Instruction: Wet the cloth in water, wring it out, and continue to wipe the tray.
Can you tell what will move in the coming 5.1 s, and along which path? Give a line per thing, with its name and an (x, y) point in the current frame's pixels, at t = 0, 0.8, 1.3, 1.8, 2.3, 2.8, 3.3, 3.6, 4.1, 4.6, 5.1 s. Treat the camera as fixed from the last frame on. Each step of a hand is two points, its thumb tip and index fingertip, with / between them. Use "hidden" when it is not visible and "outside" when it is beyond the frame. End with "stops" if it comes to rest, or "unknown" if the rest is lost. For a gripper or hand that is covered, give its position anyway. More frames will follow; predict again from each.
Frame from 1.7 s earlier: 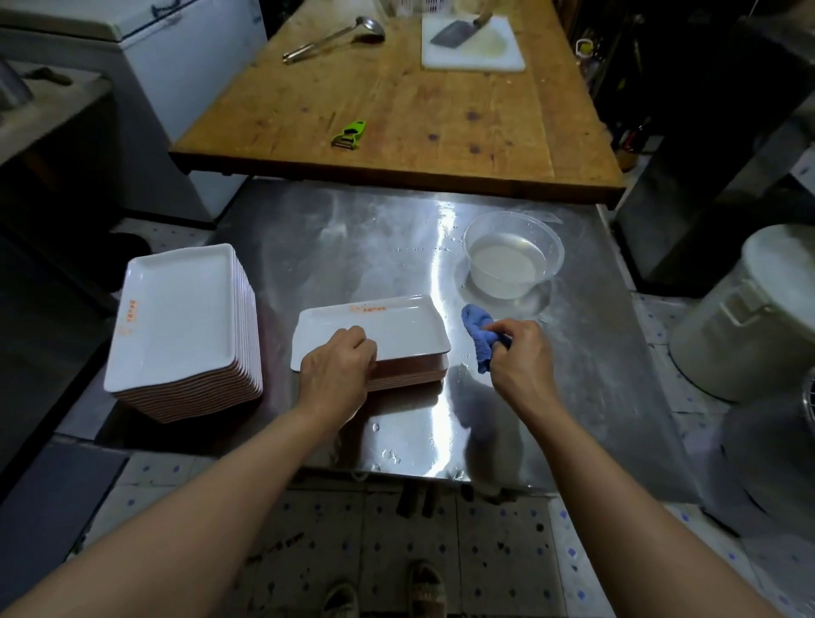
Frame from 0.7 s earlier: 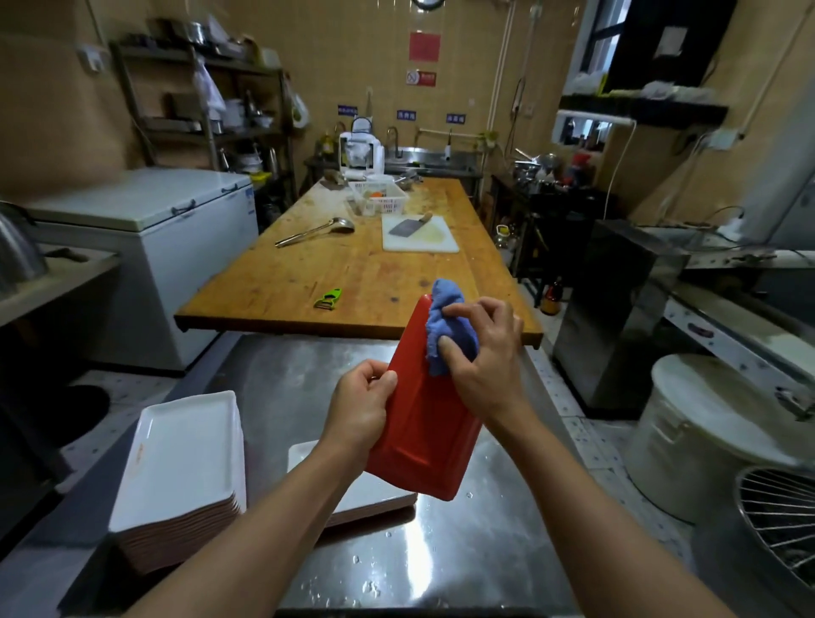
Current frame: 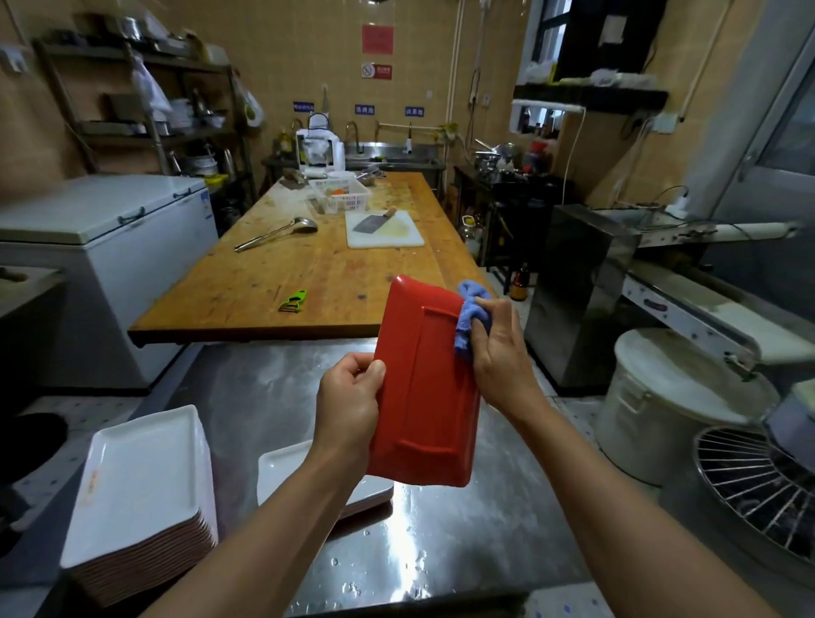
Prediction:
blue cloth: (470, 315) (508, 381) (521, 363) (479, 316) (413, 336) (381, 306) (419, 335) (392, 361) (286, 378) (250, 421) (268, 431)
red and white rectangular tray: (428, 381) (447, 321) (419, 352) (411, 331) (417, 327) (404, 341) (351, 347) (303, 356) (155, 384) (121, 490) (140, 483)
left hand: (376, 361)/(391, 365) (406, 319)/(414, 323) (398, 280)/(395, 287) (373, 287)/(374, 291) (368, 289)/(373, 295) (349, 296)/(359, 301) (300, 313)/(308, 316) (237, 331)/(255, 335) (126, 377)/(121, 376) (134, 517)/(135, 515) (124, 574)/(147, 520)
right hand: (470, 312)/(469, 304) (498, 367)/(516, 339) (502, 357)/(490, 321) (479, 327)/(471, 294) (407, 365)/(410, 320) (377, 313)/(380, 275) (421, 337)/(420, 320) (394, 354)/(378, 361) (292, 371)/(277, 379) (252, 408)/(240, 417) (271, 415)/(259, 429)

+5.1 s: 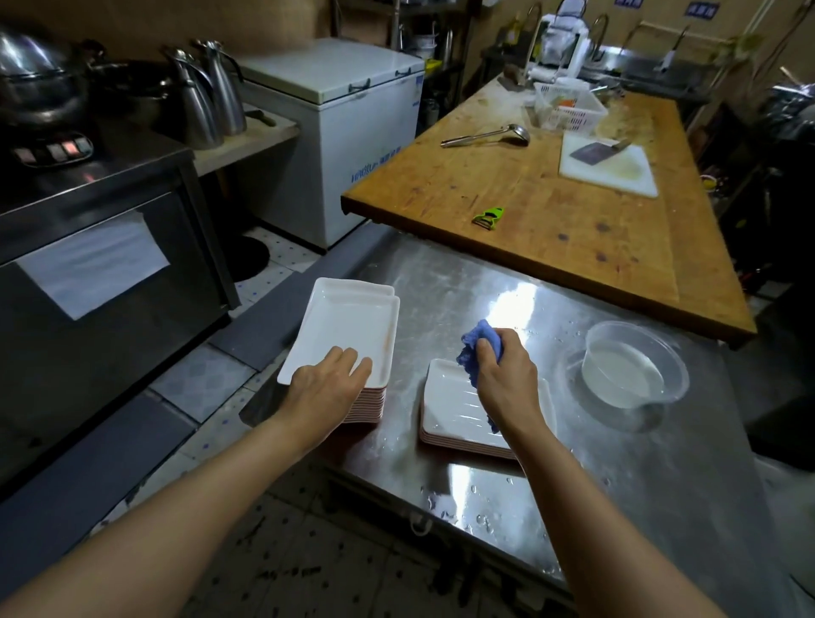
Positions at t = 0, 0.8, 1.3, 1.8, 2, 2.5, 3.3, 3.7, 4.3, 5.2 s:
blue cloth: (479, 350) (482, 355) (540, 384) (527, 387) (495, 380) (439, 390) (492, 429) (519, 389) (477, 425) (595, 443)
left hand: (323, 406)/(348, 373) (386, 383)/(358, 350) (441, 397)/(425, 364) (419, 406)/(430, 387) (420, 406)/(432, 383) (426, 409)/(433, 388) (427, 409)/(428, 385) (423, 409)/(436, 380) (422, 409)/(432, 380) (510, 444)/(501, 430)
right hand: (486, 336)/(472, 344) (489, 343)/(477, 346) (544, 390)/(546, 383) (541, 382)/(534, 388) (500, 372)/(492, 384) (446, 402)/(435, 393) (501, 445)/(489, 433) (522, 399)/(526, 379) (488, 432)/(475, 424) (613, 459)/(600, 441)

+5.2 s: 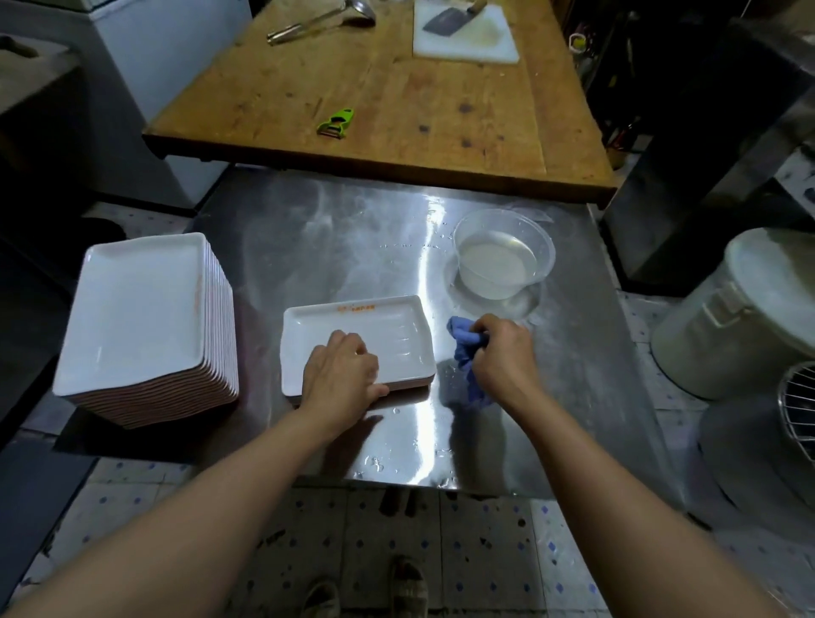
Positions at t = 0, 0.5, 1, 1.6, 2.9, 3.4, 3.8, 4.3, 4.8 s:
blue cloth: (466, 349) (479, 353) (525, 237) (522, 128) (637, 244) (634, 195) (568, 176) (473, 183) (418, 144)
red and white rectangular tray: (357, 344) (360, 336) (436, 280) (503, 288) (510, 187) (471, 205) (462, 185) (496, 187) (444, 193)
left hand: (384, 377)/(375, 365) (361, 372)/(364, 371) (408, 237)/(413, 248) (454, 203)/(474, 218) (436, 151)/(455, 149) (430, 108)/(435, 108) (410, 128)/(413, 130) (412, 115)/(435, 134) (345, 127)/(371, 130)
right hand: (485, 360)/(470, 346) (499, 363)/(484, 346) (547, 248)/(529, 217) (521, 138)/(509, 91) (613, 223)/(629, 170) (602, 184)/(586, 129) (565, 198)/(561, 138) (456, 231)/(466, 163) (414, 157)/(415, 89)

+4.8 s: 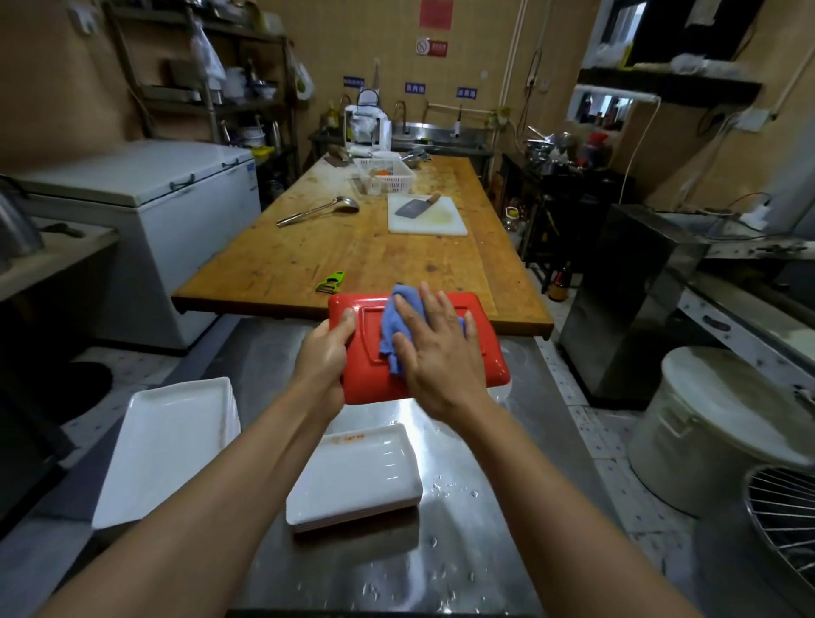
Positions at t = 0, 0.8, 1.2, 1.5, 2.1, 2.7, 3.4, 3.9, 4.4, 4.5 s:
blue cloth: (400, 321) (330, 358) (324, 367) (286, 385) (284, 411) (302, 427) (342, 431) (386, 443) (346, 445) (328, 449)
red and white rectangular tray: (418, 345) (331, 352) (233, 381) (141, 376) (156, 443) (172, 445) stops
left hand: (354, 311)/(370, 311) (249, 335)/(277, 345) (133, 368)/(153, 367) (81, 354)/(82, 356) (158, 486)/(166, 483) (157, 546)/(172, 497) (261, 487)/(239, 466) (285, 494)/(283, 473) (286, 493)/(297, 472) (287, 495)/(297, 467)
right hand: (398, 330)/(396, 290) (318, 381)/(334, 336) (325, 358)/(319, 359) (295, 369)/(281, 388) (292, 394)/(276, 419) (314, 407)/(296, 430) (350, 422)/(337, 427) (388, 456)/(393, 449) (343, 449)/(337, 449) (335, 450)/(329, 448)

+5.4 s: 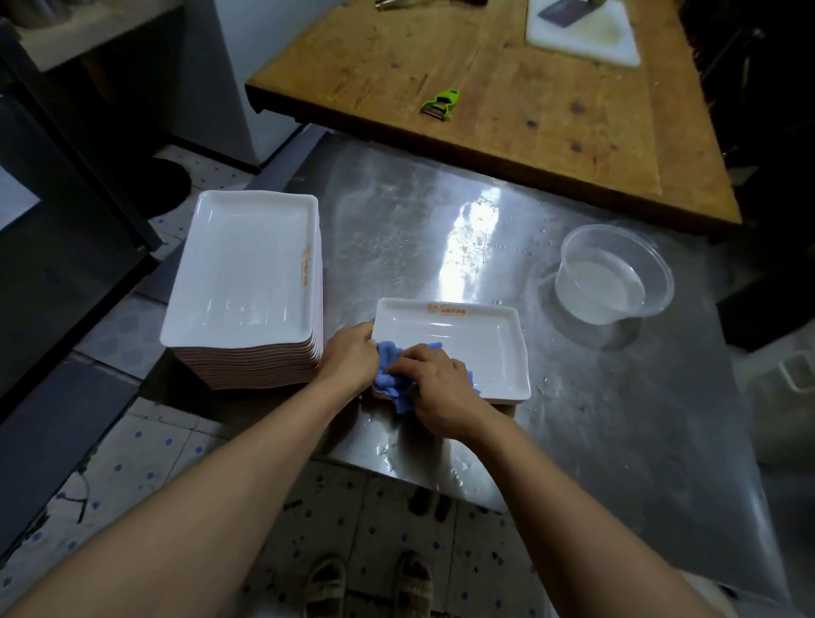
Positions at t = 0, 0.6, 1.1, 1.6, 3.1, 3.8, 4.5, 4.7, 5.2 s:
blue cloth: (397, 373) (485, 337) (431, 356) (513, 374) (727, 262) outside outside outside outside
red and white rectangular tray: (450, 348) (450, 348) (450, 348) (450, 348) (567, 297) (688, 322) (741, 220) (764, 223) (731, 269)
left hand: (369, 341)/(382, 339) (375, 349)/(377, 336) (373, 349)/(375, 328) (372, 362)/(375, 346) (562, 250)/(564, 269) (679, 246)/(710, 271) (722, 173)/(742, 176) (744, 184)/(761, 184) (812, 88)/(757, 156)
right hand: (401, 392)/(384, 370) (496, 350)/(491, 333) (449, 372)/(431, 353) (528, 384)/(525, 371) (753, 273)/(736, 237) outside outside outside outside

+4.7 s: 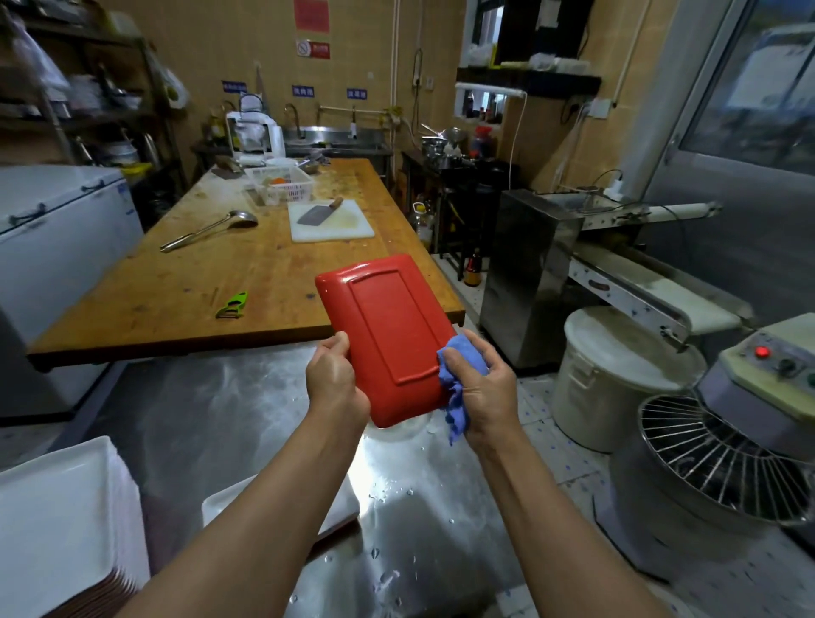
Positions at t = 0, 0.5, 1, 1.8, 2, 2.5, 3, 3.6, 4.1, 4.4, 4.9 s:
blue cloth: (458, 380) (465, 361) (402, 316) (293, 345) (289, 334) (323, 350) (270, 418) (189, 464) (200, 477) (212, 478) (226, 479)
red and white rectangular tray: (388, 339) (366, 375) (340, 353) (345, 355) (330, 367) (244, 383) (104, 415) outside (17, 541) (33, 537) (22, 535)
left hand: (352, 332)/(357, 330) (311, 309)/(332, 327) (277, 318)/(295, 329) (269, 327)/(292, 326) (254, 337)/(274, 335) (149, 363)/(179, 358) outside outside (33, 609)/(36, 604) outside (92, 579)/(52, 565)
right hand: (440, 352)/(456, 334) (432, 347)/(423, 321) (396, 320)/(389, 286) (276, 369)/(278, 325) (275, 343)/(277, 303) (310, 335)/(320, 326) (260, 392)/(264, 400) (175, 431)/(188, 430) (186, 445)/(196, 447) (199, 446)/(208, 449) (215, 446)/(222, 450)

